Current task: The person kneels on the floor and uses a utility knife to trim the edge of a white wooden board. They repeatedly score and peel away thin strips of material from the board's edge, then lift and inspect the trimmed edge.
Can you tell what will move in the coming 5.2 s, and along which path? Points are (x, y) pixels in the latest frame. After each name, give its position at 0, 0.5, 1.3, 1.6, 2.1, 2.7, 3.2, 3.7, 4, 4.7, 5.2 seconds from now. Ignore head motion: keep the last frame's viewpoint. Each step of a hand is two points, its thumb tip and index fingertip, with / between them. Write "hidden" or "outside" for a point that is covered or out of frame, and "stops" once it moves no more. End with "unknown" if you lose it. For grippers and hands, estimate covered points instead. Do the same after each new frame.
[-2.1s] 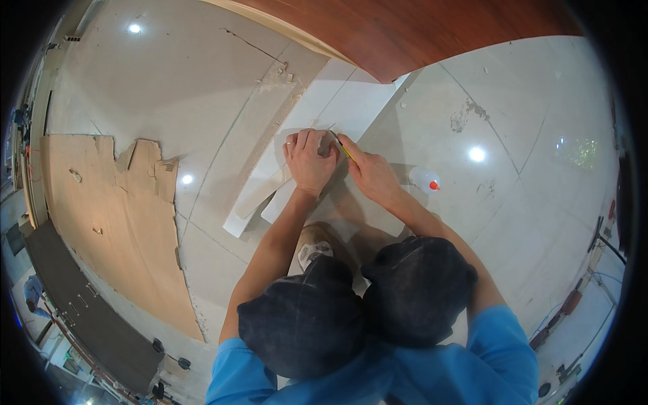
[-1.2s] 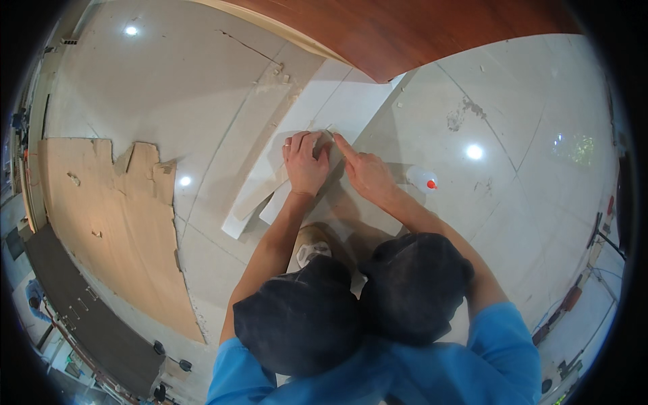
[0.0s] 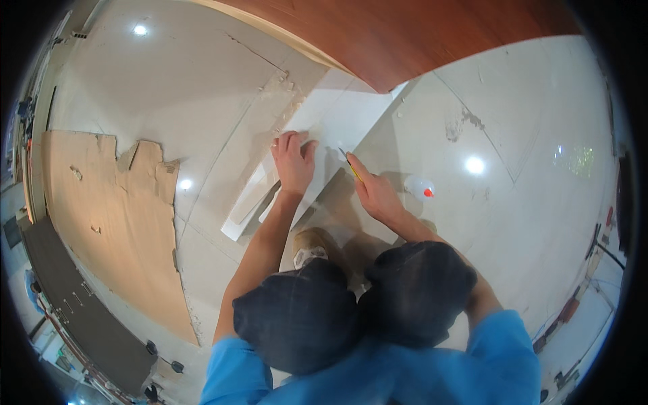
yellow utility knife: (353, 168) (335, 150) (337, 156) (339, 161) (348, 161) (335, 150) (334, 151) (336, 154) (338, 159) (342, 131) (380, 166)
long thin beige strip: (261, 188) (262, 186) (263, 186) (263, 186) (258, 186) (259, 186) (260, 186) (261, 187) (261, 186) (252, 201) (293, 240)
left hand: (312, 142)/(305, 134) (319, 149)/(312, 139) (318, 149)/(313, 140) (317, 149)/(313, 140) (309, 143)/(302, 134) (317, 149)/(309, 140) (317, 149)/(311, 140) (315, 148)/(310, 140) (313, 149)/(309, 140) (308, 163)/(300, 152) (341, 211)/(337, 207)
right hand: (355, 180)/(350, 151) (341, 163)/(332, 136) (343, 167)/(331, 139) (346, 170)/(333, 142) (351, 171)/(342, 143) (338, 161)/(328, 134) (339, 162)/(329, 134) (341, 166)/(328, 137) (342, 170)/(331, 143) (343, 146)/(350, 123) (342, 198)/(359, 215)

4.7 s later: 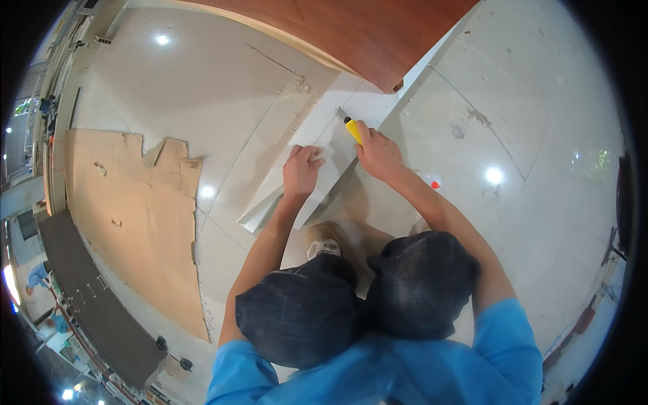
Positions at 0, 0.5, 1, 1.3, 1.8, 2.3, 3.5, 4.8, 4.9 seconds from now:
yellow utility knife: (353, 130) (384, 155) (390, 157) (399, 177) (412, 169) stops
long thin beige strip: (269, 193) (303, 222) (317, 218) (323, 189) stops
small cream plastic piece: hidden (356, 188) (379, 178) (402, 151) (510, 95) hidden hidden hidden hidden
left hand: (322, 160)/(316, 151) (350, 198)/(346, 195) (353, 189)/(354, 186) (348, 159)/(342, 129) (497, 76)/(487, 48) unknown
right hand: (354, 143)/(360, 122) (349, 184)/(367, 202) (382, 160)/(376, 184) (403, 148)/(392, 144) (506, 116)/(507, 74) unknown

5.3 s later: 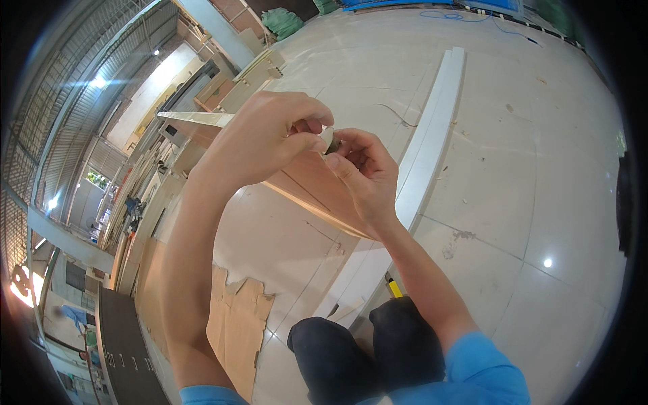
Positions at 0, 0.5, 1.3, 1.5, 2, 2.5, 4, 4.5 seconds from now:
small cream plastic piece: (326, 137) (326, 139) (333, 142) (334, 138) (337, 133) (325, 133) (312, 133) (312, 135)
left hand: (314, 142)/(323, 123) (314, 146)/(325, 126) (326, 157)/(334, 130) (329, 158)/(336, 130) (332, 151)/(337, 119) (321, 131)/(310, 124) (308, 125)/(298, 126) (306, 128)/(295, 130)
right hand: (327, 158)/(335, 134) (330, 153)/(335, 145) (338, 146)/(342, 134) (336, 140)/(341, 132) (352, 137)/(346, 129) (361, 135)/(355, 131) (369, 171)/(364, 168) (369, 171)/(365, 170)

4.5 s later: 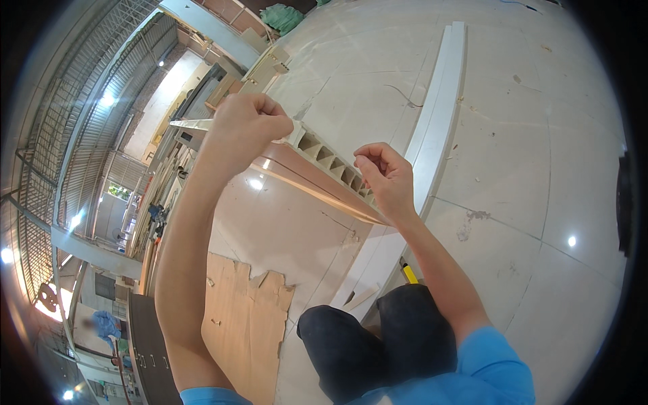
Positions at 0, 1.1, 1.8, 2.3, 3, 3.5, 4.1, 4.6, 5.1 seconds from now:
small cream plastic piece: (293, 131) (296, 130) (299, 135) (302, 135) (300, 138) (297, 130) (306, 128) (304, 129) (310, 130)
left hand: (284, 125)/(278, 128) (294, 129)/(289, 129) (298, 128)/(290, 132) (300, 131)/(285, 133) (305, 131)/(307, 122) (290, 126)/(304, 113) (326, 142)/(314, 112) (328, 142)/(316, 115) (316, 150)/(277, 116)
right hand: (359, 158)/(357, 157) (296, 143)/(300, 126) (300, 149)/(306, 131) (302, 151)/(309, 135) (314, 159)/(308, 136) (328, 160)/(313, 136) (316, 116)/(327, 125) (311, 119)/(331, 129) (342, 96)/(334, 126)

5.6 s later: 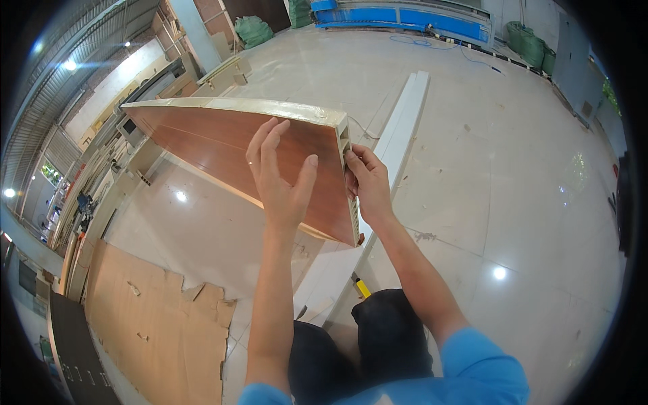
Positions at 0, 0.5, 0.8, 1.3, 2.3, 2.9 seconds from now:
small cream plastic piece: (341, 120) (341, 120) (341, 120) (332, 119) (320, 190) (284, 197)
left hand: (312, 161)/(288, 125) (318, 162)/(304, 129) (320, 159)/(307, 125) (318, 160)/(307, 129) (321, 190)/(323, 178) (265, 197)/(282, 195)
right hand: (350, 151)/(340, 150) (346, 152)/(339, 152) (344, 155)/(336, 153) (348, 131)/(339, 119) (333, 203)/(331, 195) (319, 229)/(316, 218)

